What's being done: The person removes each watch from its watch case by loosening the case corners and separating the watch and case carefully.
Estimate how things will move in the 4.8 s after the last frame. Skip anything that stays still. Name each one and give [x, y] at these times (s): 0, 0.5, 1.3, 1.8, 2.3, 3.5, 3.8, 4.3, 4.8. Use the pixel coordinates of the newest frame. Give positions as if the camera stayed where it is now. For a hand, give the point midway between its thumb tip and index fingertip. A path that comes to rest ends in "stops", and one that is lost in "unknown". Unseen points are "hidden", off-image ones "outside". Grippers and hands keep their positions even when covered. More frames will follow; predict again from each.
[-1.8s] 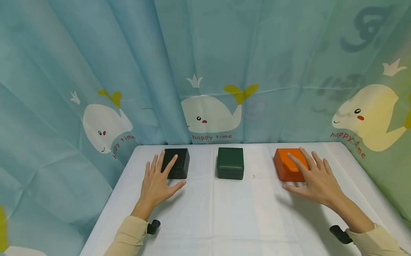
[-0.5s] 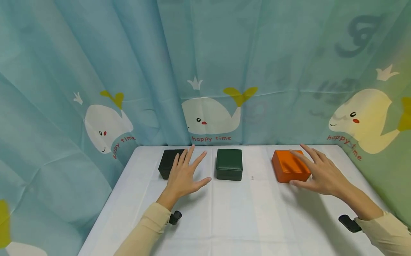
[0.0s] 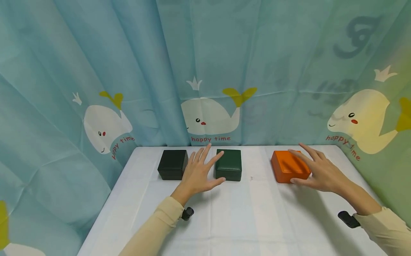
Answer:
left hand: [223, 166] [238, 166] [264, 168] [273, 167] [277, 166] [278, 168] stops
right hand: [291, 167] [291, 166] [295, 164] [297, 162] [298, 161] [297, 166] stops

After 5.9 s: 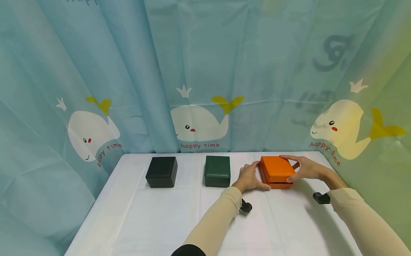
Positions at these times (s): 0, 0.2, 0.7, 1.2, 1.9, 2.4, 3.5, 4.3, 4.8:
right hand: [284, 169] [284, 167] [284, 164] [284, 159] [285, 157] [283, 153] [284, 149] [292, 149] [293, 155]

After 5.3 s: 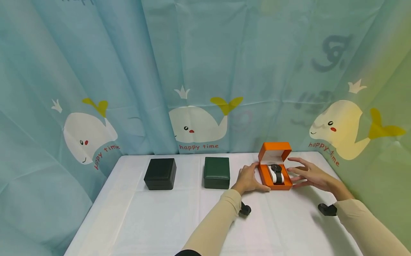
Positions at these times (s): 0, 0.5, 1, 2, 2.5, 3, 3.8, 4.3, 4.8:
left hand: [265, 176] [265, 177] [265, 176] [265, 176] [266, 175] [266, 171] [275, 171] stops
right hand: [290, 165] [285, 172] stops

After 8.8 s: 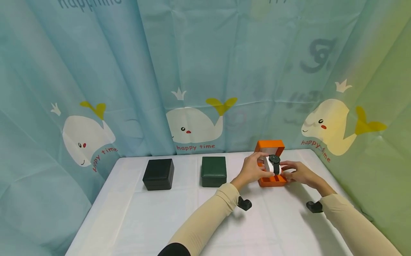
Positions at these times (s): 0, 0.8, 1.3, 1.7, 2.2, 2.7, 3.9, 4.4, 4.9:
black wristwatch: [275, 164] [275, 163] [275, 163] [277, 162] [278, 164] [278, 164] [278, 166] [281, 166] [285, 166]
right hand: [280, 171] [283, 163] [283, 160] [281, 160] [279, 161] [277, 161] [277, 163] [280, 163] [284, 162]

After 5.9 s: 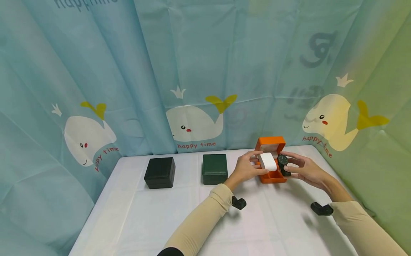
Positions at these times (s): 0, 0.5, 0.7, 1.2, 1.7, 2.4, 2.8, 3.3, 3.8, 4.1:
black wristwatch: [284, 164] [284, 166] [283, 166] [285, 166] [288, 172] [286, 186] [283, 192] stops
right hand: [284, 161] [284, 162] [283, 163] [284, 163] [288, 169] [285, 183] [282, 189] [281, 190] stops

